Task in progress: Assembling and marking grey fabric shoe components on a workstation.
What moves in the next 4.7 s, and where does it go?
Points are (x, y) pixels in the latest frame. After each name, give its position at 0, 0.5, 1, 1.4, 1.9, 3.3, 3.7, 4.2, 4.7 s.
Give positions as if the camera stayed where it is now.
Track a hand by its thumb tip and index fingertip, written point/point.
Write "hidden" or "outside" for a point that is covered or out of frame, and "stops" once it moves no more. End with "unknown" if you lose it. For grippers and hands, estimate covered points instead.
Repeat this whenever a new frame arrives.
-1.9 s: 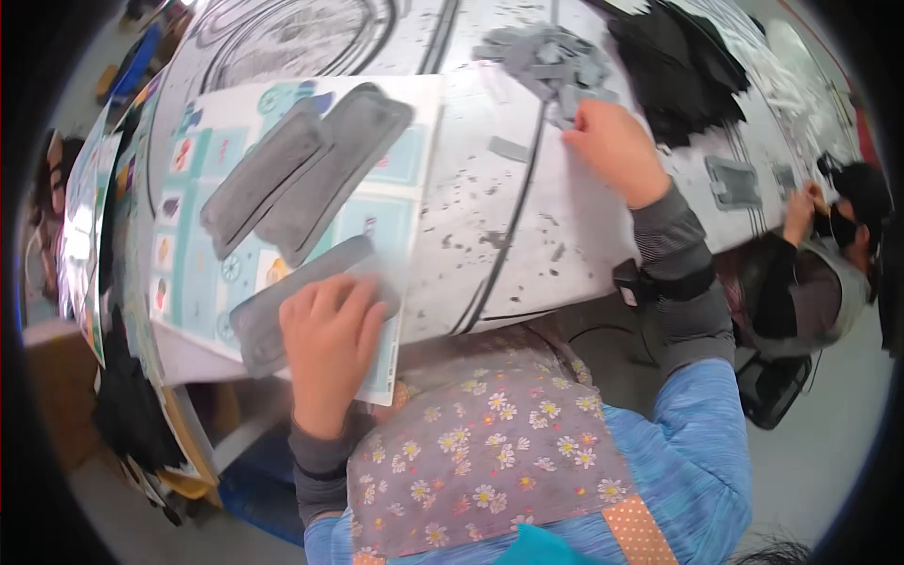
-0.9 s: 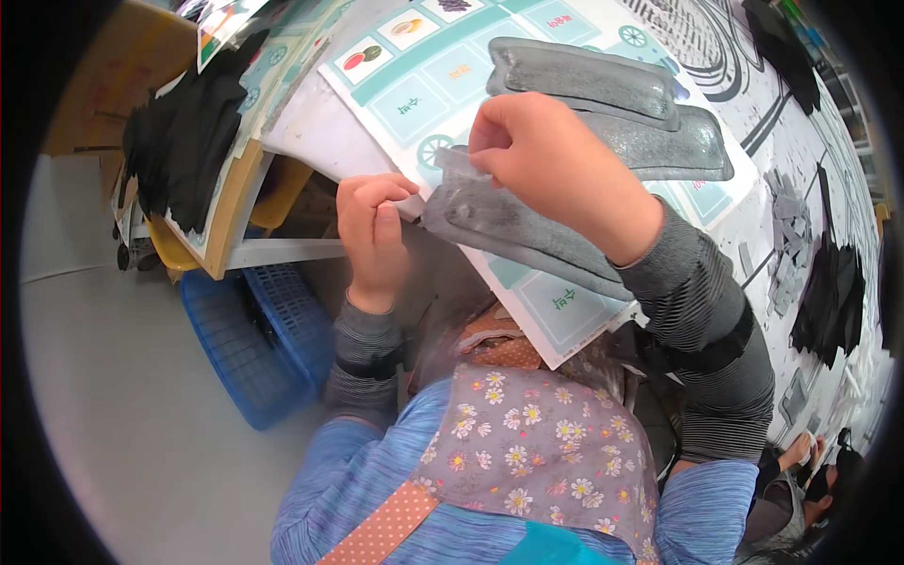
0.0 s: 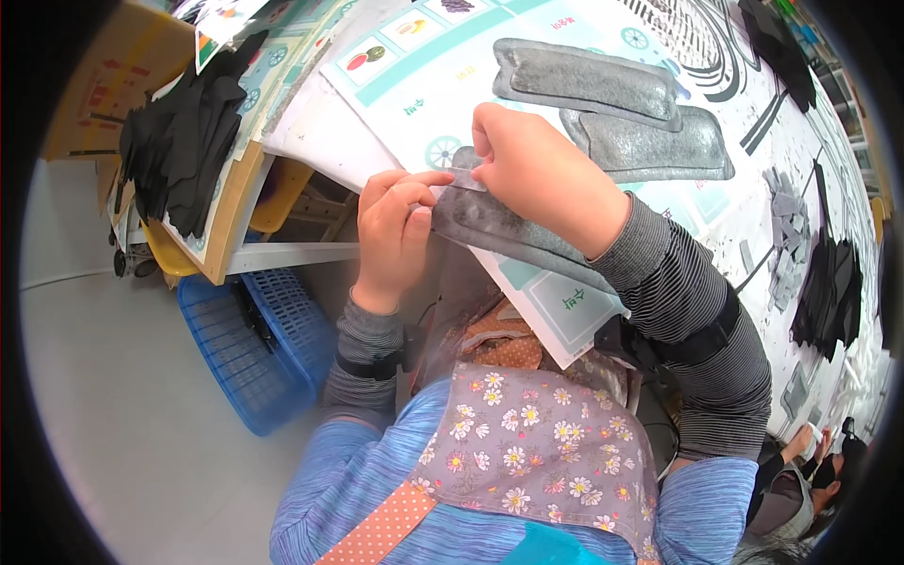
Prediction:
grey fabric pad: (530, 233) (530, 233) (530, 233) (530, 233) (530, 233) (542, 223) (579, 237) (580, 267) (798, 364)
small grey fabric tab: (465, 179) (467, 181) (475, 186) (473, 181) (471, 183) (448, 174) (512, 180) hidden hidden
left hand: (434, 203)/(431, 203) (440, 194)/(454, 181) (452, 218)/(482, 186) (444, 215)/(472, 186) (444, 208)/(460, 184) (396, 146)/(413, 146) (398, 137)/(412, 141) (371, 126)/(383, 131) (375, 126)/(383, 130)
right hand: (480, 165)/(489, 146) (481, 171)/(485, 150) (673, 235)/(683, 224) (678, 272)/(663, 249) (676, 258)/(668, 243) (634, 250)/(652, 227) (669, 267)/(660, 233) (646, 311)/(635, 270) (768, 379)/(777, 361)

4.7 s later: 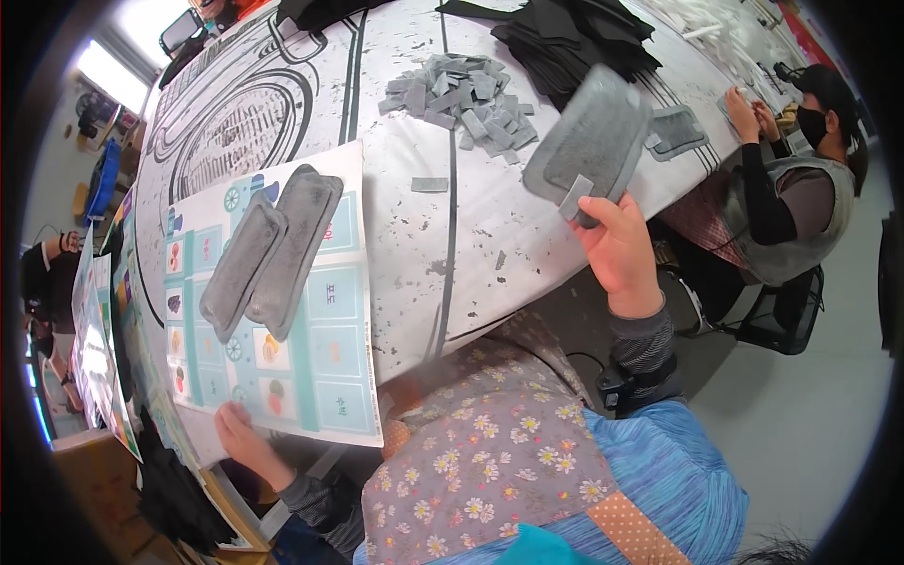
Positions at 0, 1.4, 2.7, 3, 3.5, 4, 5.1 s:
grey fabric pad: (590, 144) (577, 179) (534, 191) (517, 206) stops
teal fruit picture poster: (266, 299) (266, 299) (266, 299) (279, 310) (279, 333) (278, 353) (275, 347)
small grey fabric tab: hidden hidden (559, 181) hidden hidden hidden (522, 191)
small grey fabric tab: (429, 184) (429, 184) (429, 184) (429, 184) (442, 194) (321, 203) (342, 302)
left hand: (223, 411)/(232, 405) (250, 431)/(241, 421) (289, 426)/(286, 417) (311, 443)/(301, 416) (262, 463)/(261, 443) (230, 474)/(227, 460) (335, 373)/(321, 357)
right hand: (583, 200)/(578, 172) (593, 231)/(596, 214) (541, 230)/(518, 223) (478, 184)/(496, 177) (461, 201)/(463, 186) (337, 217)/(330, 210) (365, 284)/(373, 259)

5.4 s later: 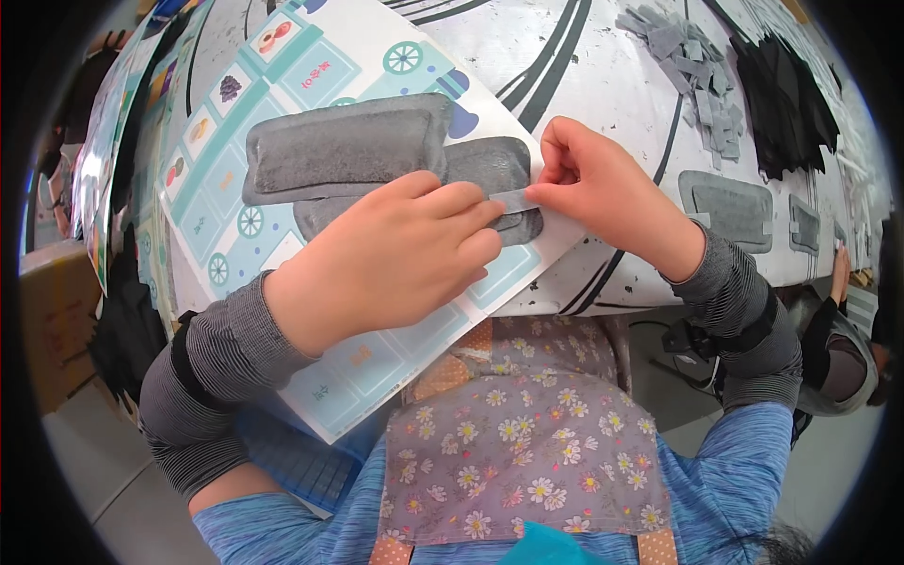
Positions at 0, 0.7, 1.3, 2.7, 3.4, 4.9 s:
small grey fabric tab: hidden hidden (697, 86) (287, 255) (286, 261) (306, 249)
left hand: (466, 272)/(459, 250) (443, 306)/(471, 267) (307, 344)/(309, 308) (300, 274)/(300, 259) unknown
right hand: (534, 192)/(560, 174) (702, 91)/(708, 90) (702, 94)/(699, 86) (324, 215)/(321, 194) (325, 225)/(320, 208) (384, 271)/(352, 237)

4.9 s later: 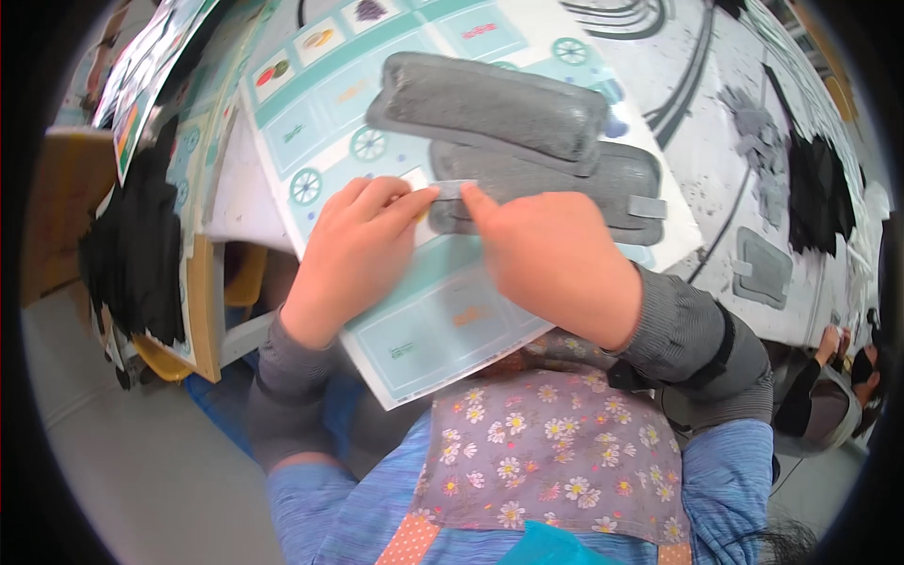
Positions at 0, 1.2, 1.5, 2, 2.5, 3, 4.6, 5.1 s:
small grey fabric tab: hidden (689, 81) (647, 78) (598, 78) (573, 119) (579, 122) stops
small grey fabric tab: hidden hidden (606, 52) (561, 42) (533, 130) hidden hidden hidden
left hand: (405, 222)/(429, 196) (418, 210)/(452, 139) (624, 85)/(617, 31) (561, 53)/(557, 44) (518, 129)/(514, 121) (521, 149)/(565, 120) (544, 154)/(538, 143) (524, 105)/(522, 87)
right hand: (505, 238)/(477, 198) (714, 90)/(721, 85) (653, 99)/(638, 79) (618, 93)/(606, 81) (589, 123)/(588, 124) (585, 126)/(582, 125) (585, 132)/(582, 122) (594, 89)/(599, 80)

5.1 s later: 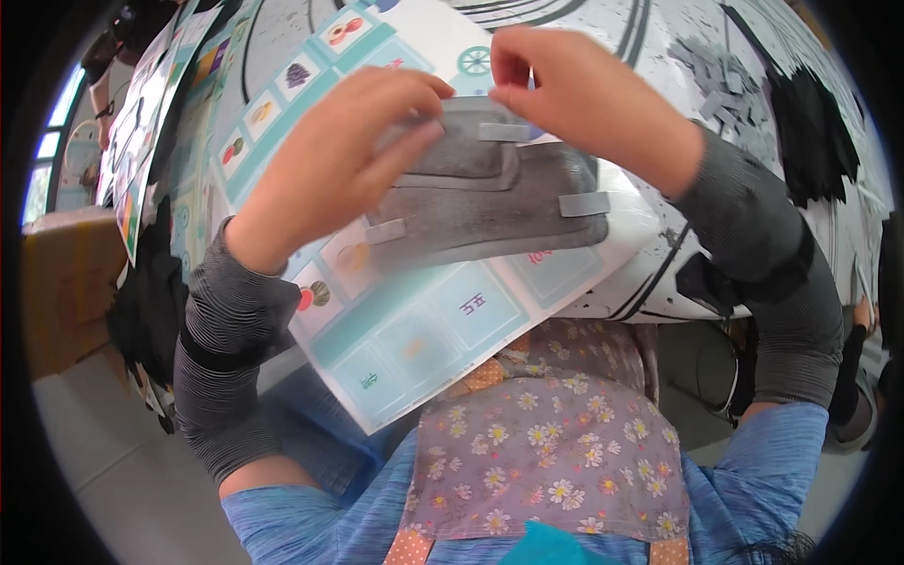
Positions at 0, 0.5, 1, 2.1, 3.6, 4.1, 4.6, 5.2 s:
small grey fabric tab: hidden (275, 148) (327, 113) (327, 133) (332, 138) (332, 138) (323, 140) (323, 140)
small grey fabric tab: hidden hidden (299, 160) (313, 176) (316, 179) (310, 179) (283, 168) (292, 154)
left hand: (422, 138)/(421, 118) (259, 114)/(286, 116) (283, 153)/(296, 159) (292, 170)/(304, 170) (298, 171)/(315, 149) (296, 168)/(306, 161) (267, 163)/(287, 152) (263, 163)/(280, 143)
right hand: (507, 92)/(511, 80) (297, 132)/(270, 127) (335, 103)/(342, 99) (331, 126)/(342, 122) (350, 125)/(362, 94) (338, 120)/(355, 87) (563, 82)/(558, 79) (600, 222)/(605, 200)

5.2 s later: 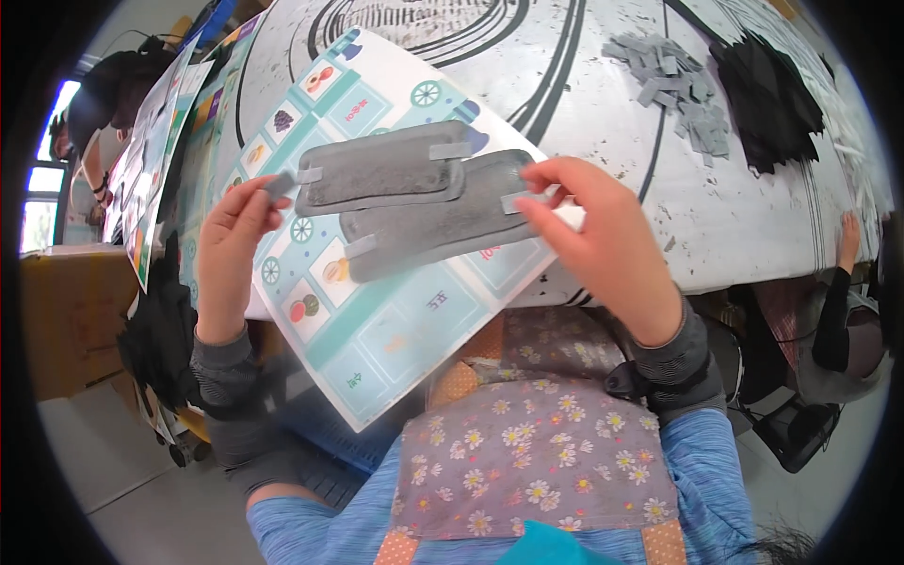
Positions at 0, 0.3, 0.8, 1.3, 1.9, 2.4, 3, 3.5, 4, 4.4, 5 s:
grey fabric pad: (441, 222) (441, 222) (441, 222) (441, 222) (447, 214) (450, 200) (653, 211) (799, 224) (834, 232) stops
grey fabric pad: (381, 168) (381, 168) (381, 168) (392, 173) (378, 174) (366, 180) (259, 139) (294, 123) (350, 143) (357, 128) (416, 84)
small grey fabric tab: (520, 202) (520, 202) (520, 202) (526, 203) (519, 202) (521, 194) (688, 205) hidden hidden hidden hidden
small grey fabric tab: (449, 150) (449, 150) (449, 150) (460, 147) (443, 124) hidden hidden hidden hidden hidden hidden
small grey fabric tab: (280, 185) (347, 159) (454, 131) hidden hidden (345, 140) hidden hidden hidden hidden hidden
left hand: (256, 192)/(270, 177) (445, 191)/(456, 176) (444, 127)/(450, 117) (448, 142)/(449, 125) (428, 138)/(441, 124) (354, 155)/(376, 126) (189, 92)/(185, 73) (218, 73)/(217, 41) (262, 93)/(271, 50) (283, 86)/(294, 49) (339, 23)/outside
right hand: (528, 209)/(534, 191) (529, 168)/(523, 147) (546, 196)/(556, 192) (550, 197)/(556, 198) (522, 191)/(535, 157) (510, 202)/(521, 155) (684, 200)/(686, 165) (824, 214)/(834, 219) (791, 181)/(798, 167) (755, 184)/(760, 176) (740, 107)/(736, 94)

